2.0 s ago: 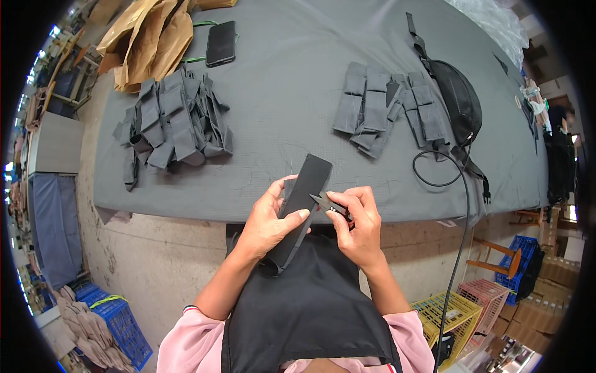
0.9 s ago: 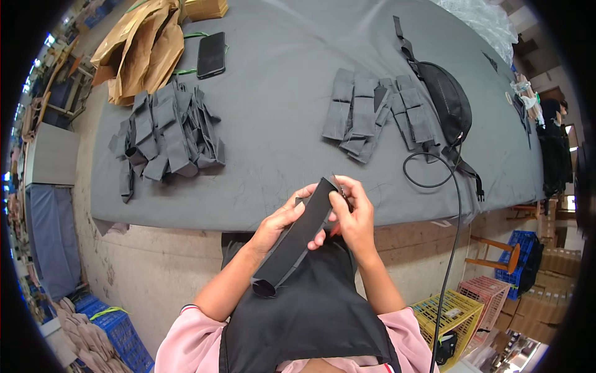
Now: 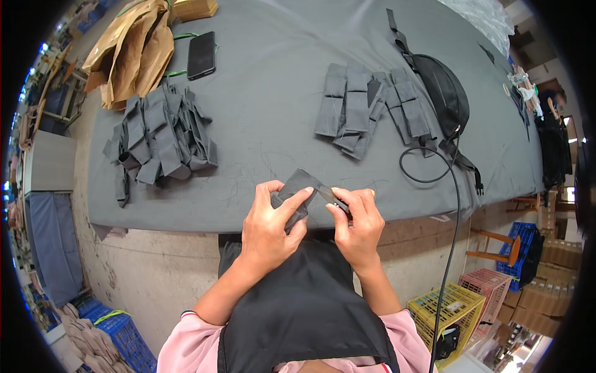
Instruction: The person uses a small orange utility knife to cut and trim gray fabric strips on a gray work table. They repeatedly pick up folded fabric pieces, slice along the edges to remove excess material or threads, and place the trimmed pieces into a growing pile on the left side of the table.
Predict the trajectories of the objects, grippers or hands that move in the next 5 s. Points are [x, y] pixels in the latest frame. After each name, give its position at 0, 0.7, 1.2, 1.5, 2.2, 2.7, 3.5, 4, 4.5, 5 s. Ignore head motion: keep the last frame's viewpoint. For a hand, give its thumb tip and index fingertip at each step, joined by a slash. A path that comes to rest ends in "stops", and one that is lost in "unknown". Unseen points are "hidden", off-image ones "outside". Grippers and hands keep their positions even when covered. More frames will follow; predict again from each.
gray fabric strip: [295, 198] [298, 222] [285, 220] [286, 221] [291, 224] [293, 229] [298, 235] [299, 239] [297, 239] [297, 227]
small thread snips: [337, 202] [338, 179] [323, 212] [324, 211] [313, 211] [314, 215] [321, 217] [325, 218] [346, 219] [325, 241]
left hand: [298, 219]/[307, 190] [300, 236]/[287, 180] [292, 206]/[297, 203] [295, 210]/[299, 203] [303, 216]/[305, 207] [306, 224]/[308, 210] [298, 214]/[316, 226] [304, 221]/[317, 236] [306, 222]/[315, 232] [306, 222]/[298, 211]
right hand: [332, 204]/[337, 193] [321, 179]/[329, 188] [319, 215]/[325, 203] [319, 214]/[321, 202] [311, 213]/[312, 203] [311, 217]/[314, 207] [322, 223]/[324, 211] [327, 224]/[327, 212] [338, 222]/[343, 209] [312, 232]/[320, 228]

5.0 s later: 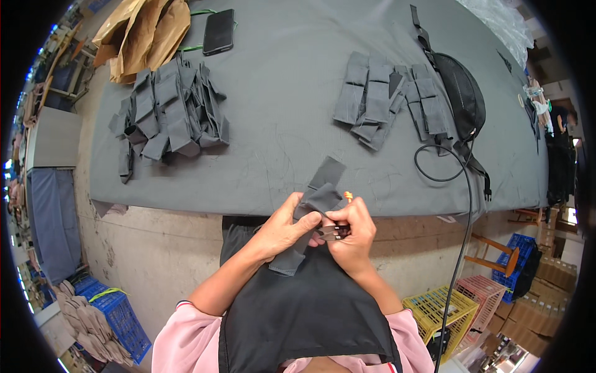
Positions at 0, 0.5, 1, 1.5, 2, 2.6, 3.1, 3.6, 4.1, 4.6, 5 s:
small thread snips: [337, 230] [351, 213] [336, 219] [344, 219] [326, 221] [367, 222] [347, 212] [343, 210] [332, 205] stops
left hand: [320, 210]/[309, 198] [309, 203]/[303, 184] [310, 205]/[301, 179] [312, 208]/[308, 184] [311, 224]/[305, 192] [309, 223]/[315, 198] [308, 224]/[316, 201] [306, 222]/[316, 198] [310, 223]/[315, 194] [314, 228]/[321, 202] [312, 227]/[319, 197]
right hand: [324, 220]/[333, 217] [338, 215]/[346, 197] [334, 223]/[338, 210] [335, 222]/[340, 210] [329, 229]/[329, 216] [356, 223]/[363, 207] [343, 214]/[350, 200] [339, 212]/[345, 201] [334, 212]/[333, 193] stops

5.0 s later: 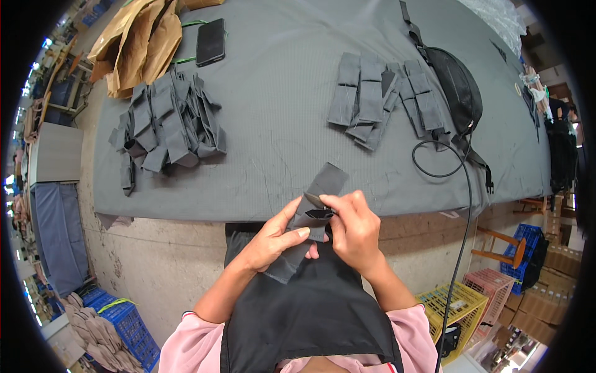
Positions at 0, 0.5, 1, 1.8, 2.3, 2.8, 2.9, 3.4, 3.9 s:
gray fabric strip: [308, 223] [290, 192] [294, 199] [273, 165] [275, 164] [268, 163] [265, 163] hidden hidden
small thread snips: [328, 207] [334, 211] [323, 205] [314, 228] stops
left hand: [309, 230]/[316, 200] [292, 191]/[294, 172] [289, 186]/[301, 175] [263, 145]/[272, 143] [264, 143]/[274, 142] [253, 142]/[261, 140] [251, 142]/[257, 139] unknown
right hand: [332, 214]/[327, 197] [331, 217]/[331, 200] [322, 208]/[318, 194] [314, 234]/[314, 221] [316, 233]/[315, 223] [309, 235]/[312, 222] [309, 236]/[311, 223] [313, 230]/[315, 217] [312, 230]/[315, 217]

